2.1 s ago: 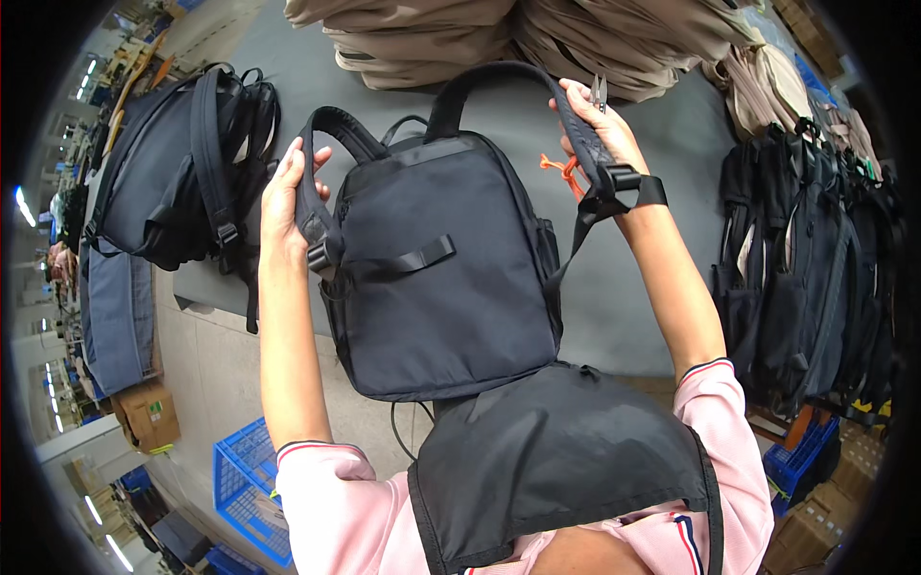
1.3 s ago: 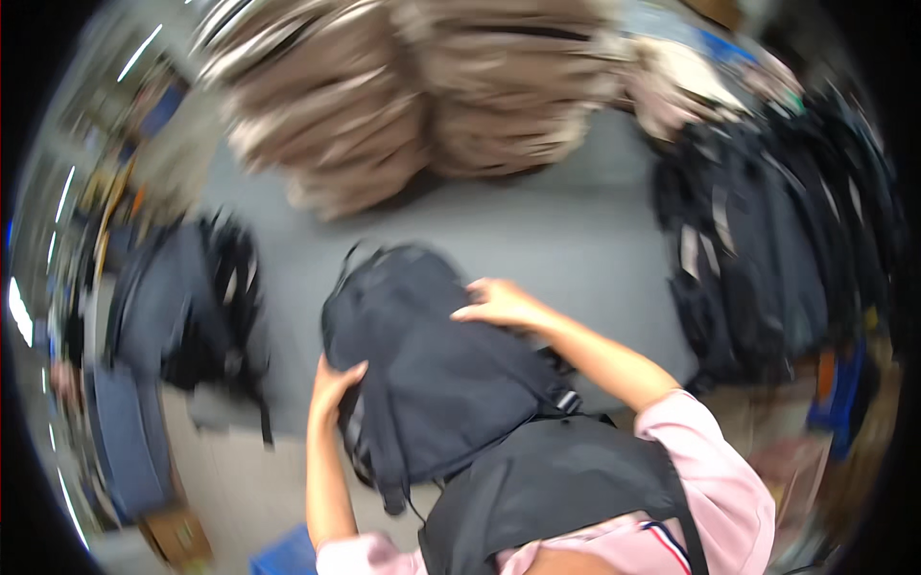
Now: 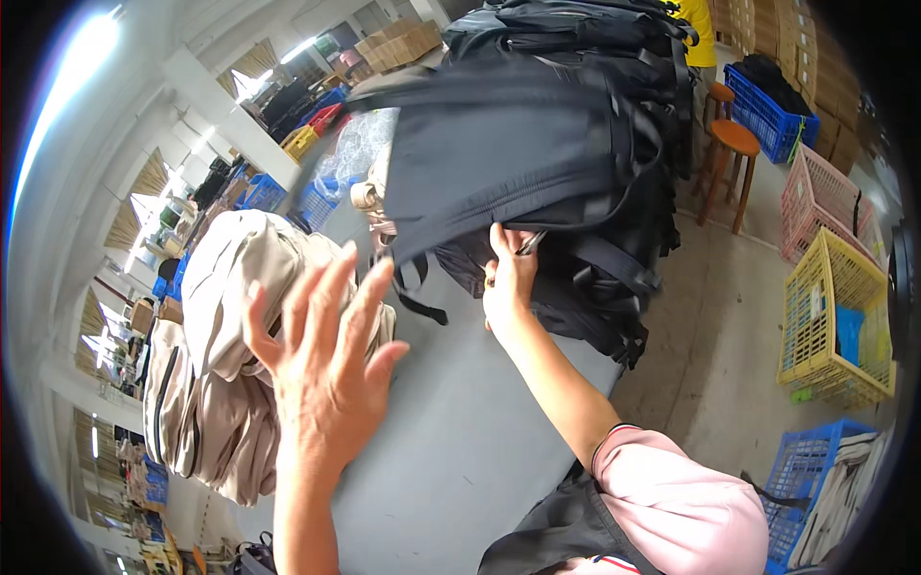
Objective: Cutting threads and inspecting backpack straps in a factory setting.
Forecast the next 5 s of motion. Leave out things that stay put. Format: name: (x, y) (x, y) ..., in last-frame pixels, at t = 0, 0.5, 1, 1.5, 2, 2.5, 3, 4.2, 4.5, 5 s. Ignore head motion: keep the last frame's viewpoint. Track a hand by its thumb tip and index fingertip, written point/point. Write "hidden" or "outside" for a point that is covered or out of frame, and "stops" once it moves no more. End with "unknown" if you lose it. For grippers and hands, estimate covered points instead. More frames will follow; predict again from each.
black backpack: (511, 161) (510, 171) (465, 202) (453, 244) stops
black backpack: (252, 561) (252, 561) (252, 561) (252, 561) outside (451, 477) (422, 485) (445, 508) (451, 515) (452, 513)
thread snips with orange cord: (528, 244) (511, 267) (508, 250) (521, 148) (433, 330) (374, 389) (370, 391) (377, 425) (384, 455) (393, 469)
left hand: (390, 348)/(385, 267) (429, 420)/(423, 371) (412, 499)/(395, 475) outside outside (526, 473)/(508, 476) (340, 458)/(315, 452) (352, 451)/(358, 456) (358, 454)/(363, 461) (361, 465)/(365, 472)
right hand: (496, 224)/(505, 225) (490, 264)/(492, 243) (480, 221)/(463, 206) (502, 122)/(495, 116) (422, 339)/(417, 338) (381, 398)/(379, 394) (374, 418)/(383, 410) (373, 440)/(358, 423) (396, 460)/(372, 449) (406, 471)/(383, 460)

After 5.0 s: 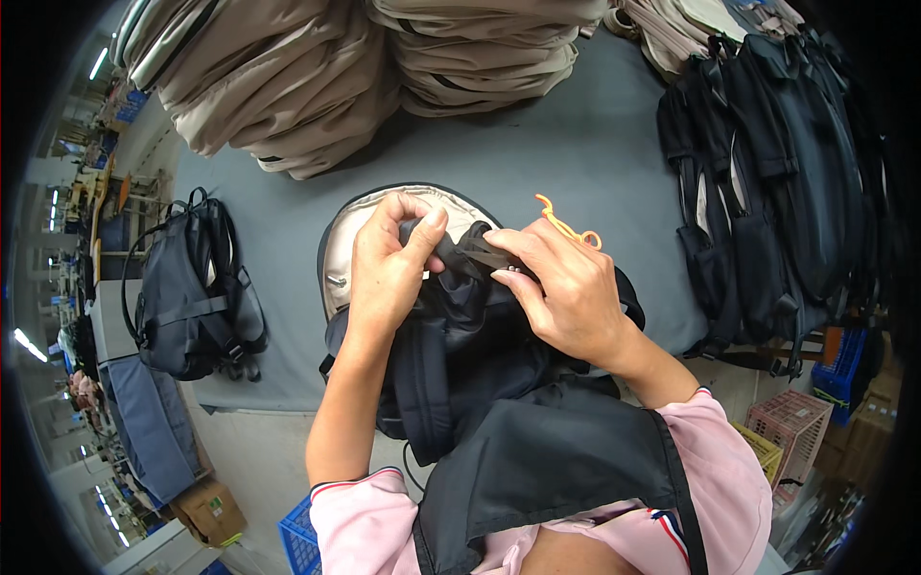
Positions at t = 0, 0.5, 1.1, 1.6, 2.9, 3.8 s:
thread snips with orange cord: (497, 259) (491, 273) (544, 241) (496, 229) (502, 282) (486, 269)
left hand: (445, 210)/(435, 222) (437, 217)/(431, 228) (439, 222)/(434, 235) (446, 282)/(432, 263) (433, 277)/(428, 269) (440, 222)/(440, 212)
right hand: (507, 276)/(500, 238) (498, 291)/(494, 254) (502, 259)/(500, 220) (465, 247)/(472, 251) (502, 291)/(501, 276) (504, 282)/(495, 260)

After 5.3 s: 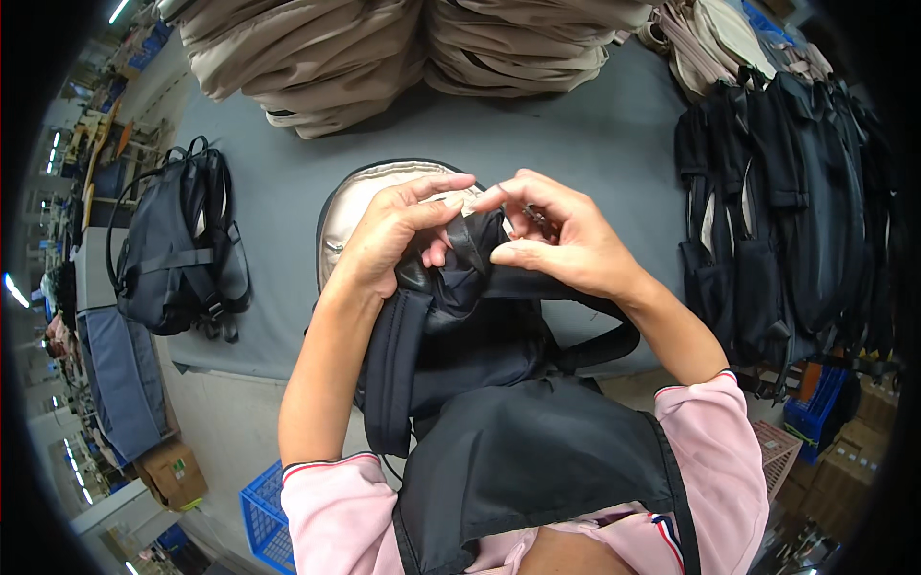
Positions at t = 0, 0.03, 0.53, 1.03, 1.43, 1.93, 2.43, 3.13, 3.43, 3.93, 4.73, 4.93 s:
thread snips with orange cord: (535, 218) (530, 223) (548, 284) (503, 248) (514, 246) (503, 244) (498, 247) (503, 255) (503, 262) (506, 225) (452, 188) (462, 206)
left hand: (455, 204)/(469, 185) (455, 205)/(469, 185) (456, 203)/(465, 180) (457, 201)/(463, 178) (457, 201)/(463, 177) (455, 204)/(464, 181) (455, 203)/(466, 181) (456, 202)/(465, 181) (454, 199)/(462, 180) (419, 169)/(448, 166) (437, 260)/(443, 248) (431, 247)/(432, 228)
right hand: (496, 257)/(485, 224) (489, 258)/(480, 225) (512, 308)/(532, 305) (517, 265)/(513, 236) (525, 259)/(525, 233) (522, 256)/(512, 233) (519, 259)/(508, 234) (526, 268)/(514, 241) (526, 264)/(514, 242) (509, 245)/(493, 207) (441, 211)/(448, 194) (453, 221)/(459, 182)

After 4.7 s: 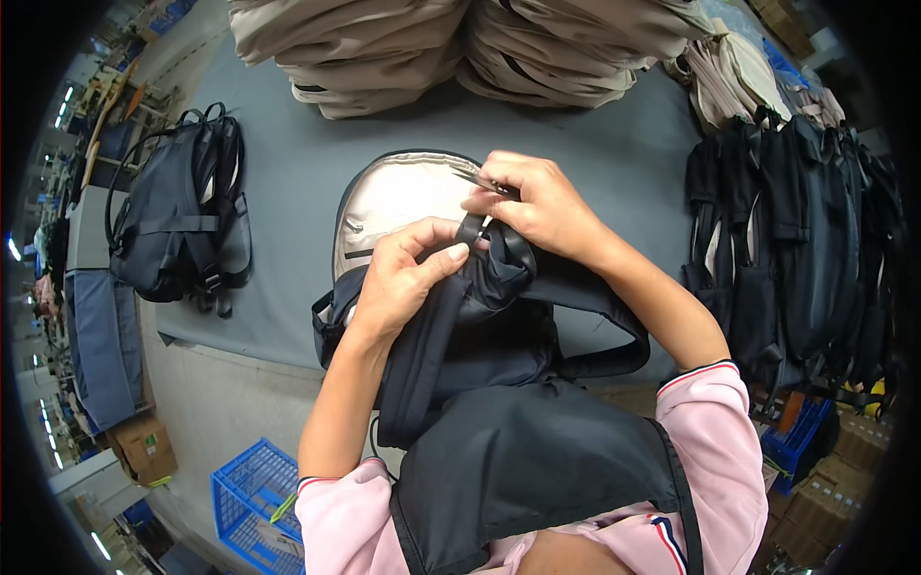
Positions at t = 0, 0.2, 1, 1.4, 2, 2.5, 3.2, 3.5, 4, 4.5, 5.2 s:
black backpack: (458, 313) (455, 311) (450, 314) (452, 310) (453, 305) (448, 299) (434, 298) (432, 273) (438, 271) (424, 273) (430, 267)
thread snips with orange cord: (489, 183) (505, 199) (498, 202) (499, 184) (491, 213) (559, 218) (463, 222) (519, 237) (565, 251) (548, 197) (574, 199)
left hand: (468, 251)/(474, 240) (464, 236)/(465, 218) (473, 241)/(477, 230) (468, 238)/(474, 223) (466, 236)/(458, 220) (430, 222)/(422, 224) (423, 206)/(394, 194) (382, 178)/(364, 150) (382, 292)/(359, 265) (318, 291)/(323, 271) (345, 249)/(348, 246)
right hand: (476, 204)/(484, 188) (494, 212)/(506, 176) (508, 220)/(506, 195) (500, 197)/(502, 174) (503, 223)/(505, 202) (511, 212)/(510, 168) (456, 217)/(452, 204) (526, 206)/(522, 209) (538, 263)/(557, 258) (513, 230)/(513, 203) (539, 216)/(546, 212)

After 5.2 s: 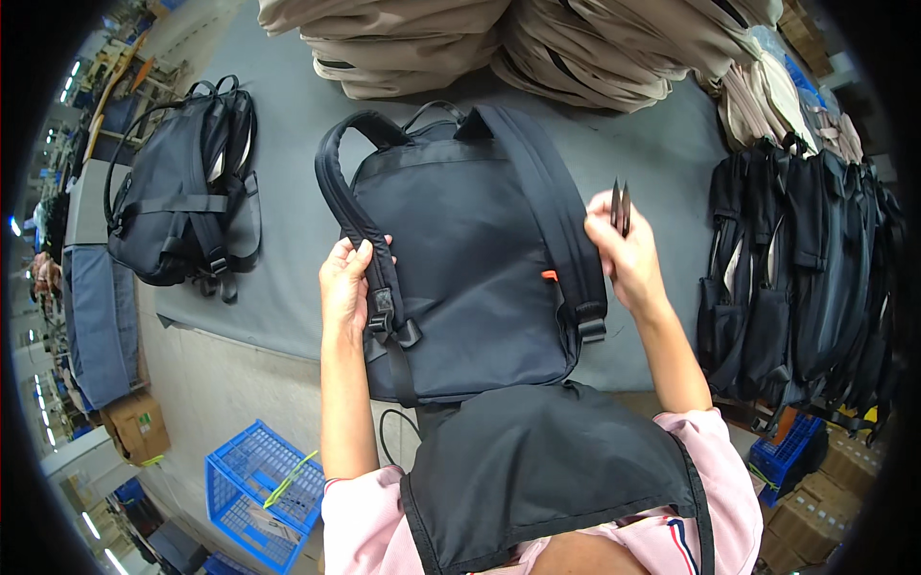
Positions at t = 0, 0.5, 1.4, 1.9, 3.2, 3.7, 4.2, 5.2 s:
black backpack: (463, 266) (472, 275) (444, 277) (440, 287) (449, 270) (447, 270) (447, 268) (447, 277)
thread snips with orange cord: (620, 210) (689, 151) (524, 210) (434, 249) (465, 341) (463, 339) (478, 344) (435, 304)
left hand: (369, 238)/(371, 236) (350, 207)/(360, 218) (392, 219)/(411, 236) (439, 369)/(415, 307) (451, 371)/(441, 320) (448, 371)/(439, 323) (448, 368)/(439, 320) (376, 352)/(401, 359)
right hand: (584, 224)/(590, 220) (654, 144)/(640, 114) (448, 260)/(459, 244) (406, 273)/(405, 265) (467, 350)/(477, 330) (471, 354)/(477, 330) (471, 351)/(481, 331) (414, 314)/(396, 300)

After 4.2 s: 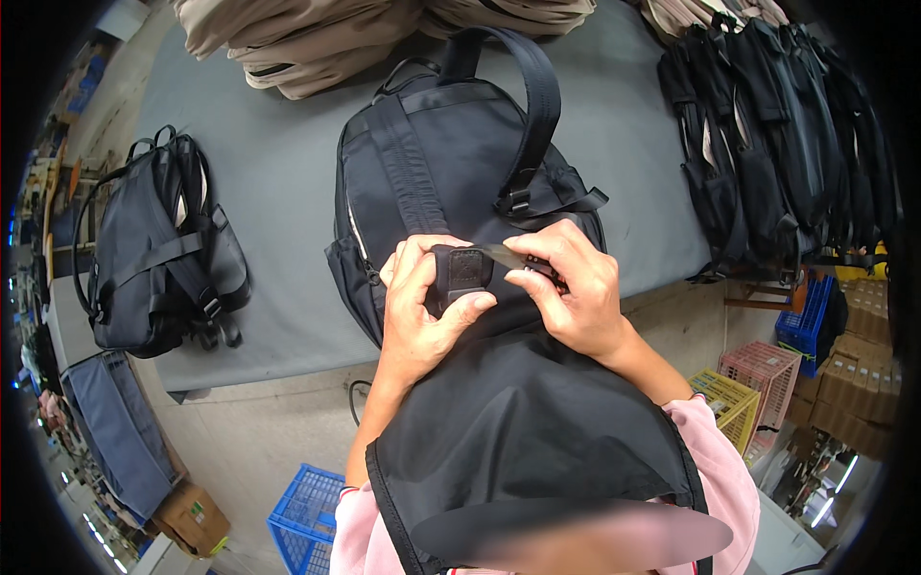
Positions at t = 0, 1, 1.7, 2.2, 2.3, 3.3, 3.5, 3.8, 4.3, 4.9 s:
black backpack: (458, 201) (460, 210) (479, 236) (470, 240) (468, 240) (481, 246) (473, 223) (465, 216) (437, 211) (441, 216)
thread snips with orange cord: (518, 262) (457, 242) (522, 221) (491, 300) (487, 299) (537, 314) (453, 280) (448, 280) (411, 278) (441, 241)
left hand: (494, 301)/(466, 258) (412, 315)/(440, 313) (478, 321)/(456, 282) (474, 329)/(455, 285) (477, 331)/(455, 286) (441, 168)/(426, 135) (444, 170)/(443, 160) (307, 268)/(329, 262) (312, 265)/(324, 270) (399, 254)/(412, 245)
right hand: (512, 272)/(517, 246) (441, 257)/(413, 257) (494, 235)/(474, 244) (496, 313)/(501, 285) (495, 313)/(499, 286) (499, 308)/(483, 286) (456, 288)/(426, 269) (454, 282)/(418, 258) (416, 292)/(401, 266) (446, 255)/(442, 223)

